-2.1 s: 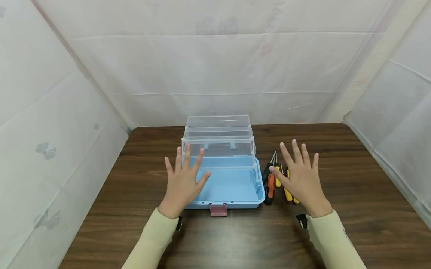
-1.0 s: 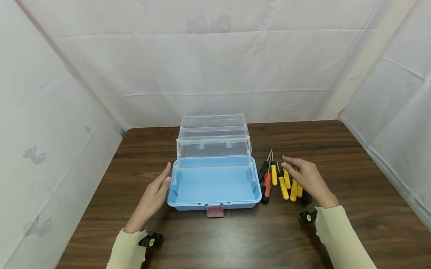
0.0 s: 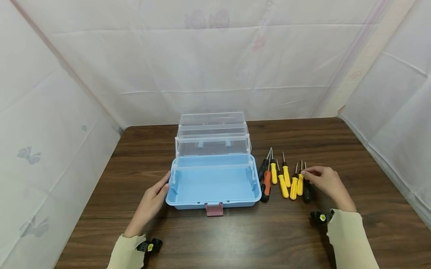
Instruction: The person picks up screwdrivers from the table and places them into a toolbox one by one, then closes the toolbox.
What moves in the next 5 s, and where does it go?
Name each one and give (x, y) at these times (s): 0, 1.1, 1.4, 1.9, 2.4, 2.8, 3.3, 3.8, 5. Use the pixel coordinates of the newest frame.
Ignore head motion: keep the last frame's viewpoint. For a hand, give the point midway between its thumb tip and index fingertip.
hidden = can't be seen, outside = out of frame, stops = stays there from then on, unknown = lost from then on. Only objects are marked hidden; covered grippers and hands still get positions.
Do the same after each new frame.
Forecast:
black-handled screwdriver: (307, 188) (306, 186) (306, 187) (307, 187) (306, 185) (306, 183) (304, 176) (299, 167) (269, 155)
right hand: (298, 172) (304, 186) (303, 187) (304, 187) (304, 185) (305, 183) (301, 177) (295, 169) (267, 158)

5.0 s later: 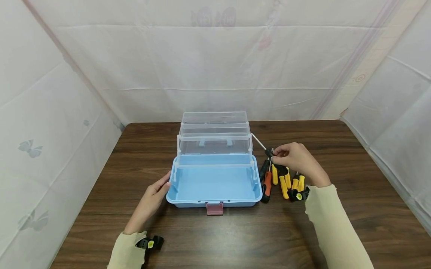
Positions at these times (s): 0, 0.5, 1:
black-handled screwdriver: (271, 155) (257, 151) (246, 148)
right hand: (269, 159) (256, 156) (245, 153)

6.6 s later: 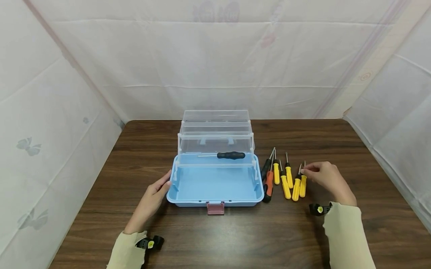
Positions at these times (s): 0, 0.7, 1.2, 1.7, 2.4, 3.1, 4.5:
yellow-handled screwdriver: (304, 182) (303, 181) (303, 181) (306, 182) (308, 181) (309, 181) (311, 173)
right hand: (297, 172) (301, 180) (301, 181) (302, 183) (304, 184) (305, 183) (305, 174)

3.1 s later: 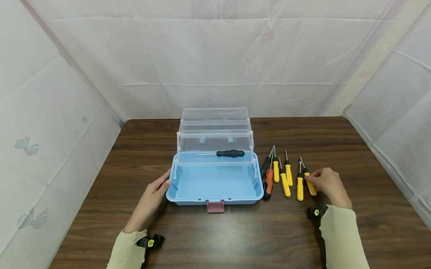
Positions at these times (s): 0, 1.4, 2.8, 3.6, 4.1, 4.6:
yellow-handled screwdriver: (308, 179) (310, 171) (279, 146) (255, 139) (245, 137) (235, 138)
right hand: (304, 181) (305, 172) (275, 149) (251, 142) (242, 140) (231, 141)

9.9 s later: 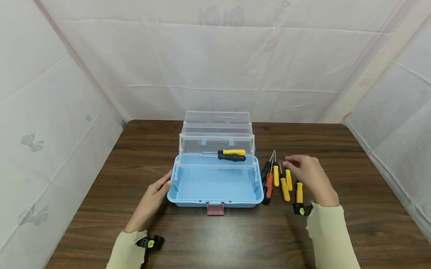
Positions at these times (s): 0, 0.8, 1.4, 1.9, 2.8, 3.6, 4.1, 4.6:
yellow-handled screwdriver: (300, 188) (300, 188) (299, 189) (298, 188) (299, 188) (300, 181) (297, 173) (293, 162)
right hand: (281, 163) (290, 178) (294, 184) (295, 188) (295, 190) (296, 185) (293, 176) (290, 165)

